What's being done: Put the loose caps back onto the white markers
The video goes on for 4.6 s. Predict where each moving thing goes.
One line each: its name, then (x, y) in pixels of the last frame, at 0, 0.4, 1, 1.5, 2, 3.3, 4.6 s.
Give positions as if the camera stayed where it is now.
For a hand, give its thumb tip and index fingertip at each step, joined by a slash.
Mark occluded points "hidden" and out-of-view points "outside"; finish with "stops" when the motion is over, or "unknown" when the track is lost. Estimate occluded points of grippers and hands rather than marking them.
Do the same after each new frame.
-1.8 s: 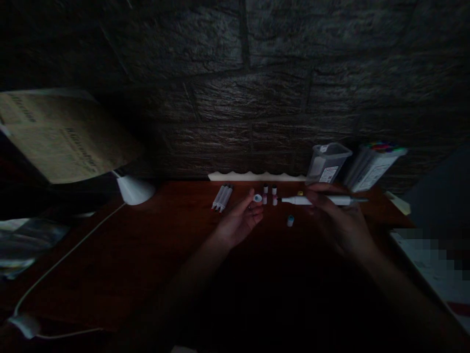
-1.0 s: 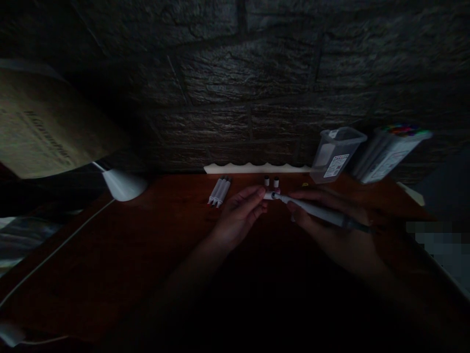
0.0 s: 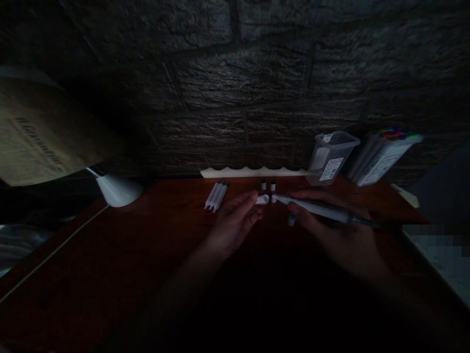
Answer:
white dual-tip marker: (323, 211) (329, 199) (343, 190) (326, 196) (343, 185) (349, 188) (350, 188)
left hand: (258, 195)/(261, 196) (259, 194)/(260, 198) (257, 190)/(266, 197) (259, 196)/(262, 196) (259, 200)/(266, 195) (266, 206)/(274, 199) (264, 205)/(272, 198)
right hand: (294, 209)/(292, 195) (307, 199)/(303, 185) (314, 185)/(310, 185) (304, 202)/(295, 196) (337, 204)/(304, 182) (320, 192)/(314, 184) (320, 192)/(315, 185)

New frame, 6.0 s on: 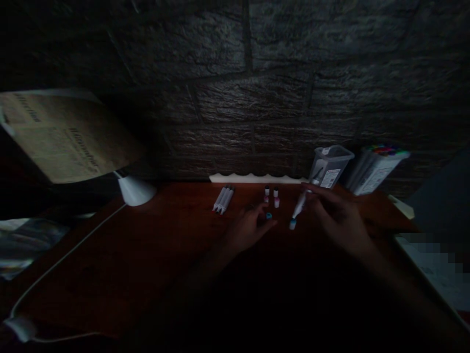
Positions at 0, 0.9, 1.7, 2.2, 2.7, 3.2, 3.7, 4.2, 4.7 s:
white dual-tip marker: (303, 198) (308, 219) hidden hidden hidden hidden (307, 218) stops
white dual-tip marker: (223, 199) (228, 199) (296, 212) (311, 204) (324, 193) (330, 195) (283, 217) stops
white cap with blue end: (269, 216) (268, 218) (268, 218) (270, 218) (272, 205) (274, 205) (263, 201) (262, 200) (260, 198)
left hand: (275, 219)/(270, 206) (227, 203)/(224, 205) (267, 211)/(268, 200) (271, 218)/(272, 218) (267, 205)/(270, 200) (270, 210)/(270, 201) (258, 197)/(261, 198) (258, 197)/(261, 199) (258, 202)/(263, 193)
right hand: (312, 202)/(306, 187) (304, 220)/(305, 213) (303, 200)/(293, 205) (318, 189)/(302, 192) (321, 198)/(310, 190) (316, 193)/(306, 197) (282, 236)/(279, 243) (279, 241)/(276, 243) (283, 237)/(284, 240)

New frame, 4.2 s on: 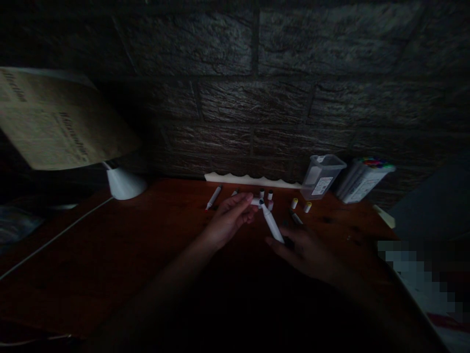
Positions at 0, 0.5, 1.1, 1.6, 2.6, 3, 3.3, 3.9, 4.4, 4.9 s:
white dual-tip marker: (272, 224) (276, 222) (271, 226) (290, 227) (324, 224) (299, 222) (282, 225) (247, 193) (251, 202) (266, 210)
white cap with blue end: (257, 202) (255, 199) (260, 210) (291, 205) (338, 210) (316, 199) (296, 211) (231, 181) (229, 196) (235, 207)
white cap with blue end: (285, 227) (285, 227) (285, 227) (285, 227) (285, 227) (285, 227) (286, 222) (287, 213) (282, 212) (298, 214)
left hand: (254, 198)/(256, 201) (253, 203)/(258, 195) (261, 217)/(264, 203) (255, 202)/(262, 201) (272, 234)/(260, 243) (274, 229)/(263, 240) (279, 235)/(279, 235) (256, 202)/(255, 198) (265, 212)/(264, 203) (260, 205)/(266, 205)
right hand: (271, 243)/(268, 245) (275, 239)/(276, 243) (270, 243)/(275, 252) (285, 223)/(277, 215) (347, 190)/(329, 216) (308, 196)/(296, 210) (287, 212)/(285, 219) (290, 212)/(286, 207) (285, 218)/(284, 207) (286, 215)/(281, 208)

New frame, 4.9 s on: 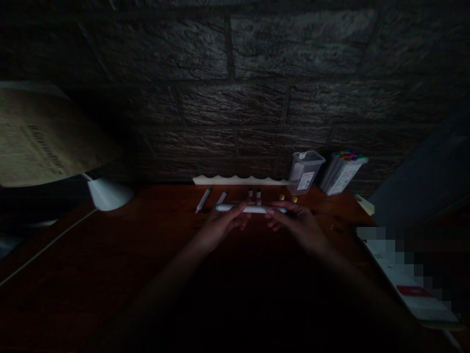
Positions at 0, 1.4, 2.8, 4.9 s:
white dual-tip marker: (251, 209) (308, 216) hidden hidden
white cap with blue end: (281, 210) (294, 234) hidden hidden
white dual-tip marker: hidden hidden (262, 211) (271, 215)
left hand: (245, 204)/(252, 204) (270, 242)/(258, 255) (264, 228)/(265, 234) (265, 235)/(266, 237)
right hand: (270, 211)/(266, 205) (333, 177)/(324, 210) (317, 202)/(315, 200) unknown

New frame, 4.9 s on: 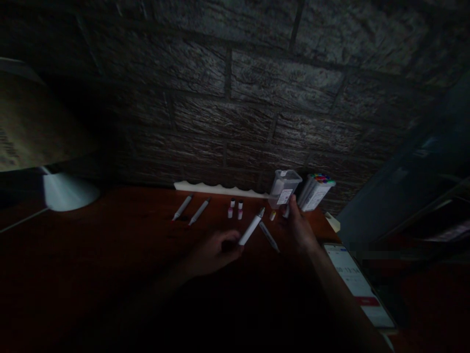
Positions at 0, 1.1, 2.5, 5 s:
white dual-tip marker: hidden (252, 224) (278, 235) hidden
left hand: (243, 248)/(244, 250) (242, 239)/(242, 232) (238, 229)/(239, 231) (238, 232)/(242, 229)

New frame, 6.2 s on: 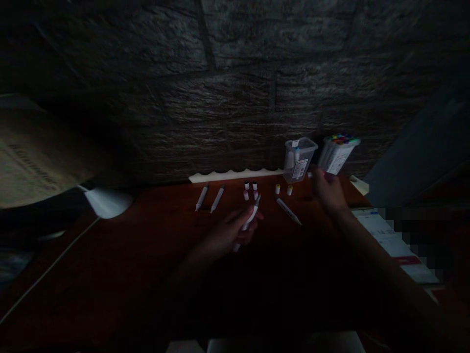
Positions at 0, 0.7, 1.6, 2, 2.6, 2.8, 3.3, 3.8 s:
white dual-tip marker: (248, 223) (242, 213) (205, 193) (209, 194) (245, 217) (248, 221) (249, 217) (231, 218)
white cap with pink end: (311, 175) hidden (295, 200) (295, 200) (295, 200) (295, 200) hidden hidden
white cap with yellow end: (289, 190) (289, 190) (289, 190) (289, 190) (287, 186) (277, 182) (259, 202) (222, 203)
left hand: (254, 209)/(262, 219) (238, 198)/(243, 195) (197, 181)/(202, 184) (205, 184)/(207, 185) (251, 209)/(253, 205) (255, 216)/(258, 213) (257, 214)/(260, 216) (209, 188)/(228, 222)
right hand: (303, 166)/(297, 181) (278, 198)/(280, 203) (301, 182)/(305, 182) (298, 192)/(300, 194) (291, 184)/(290, 185) (286, 181)/(282, 179) (266, 201)/(259, 197) (278, 191)/(274, 185)

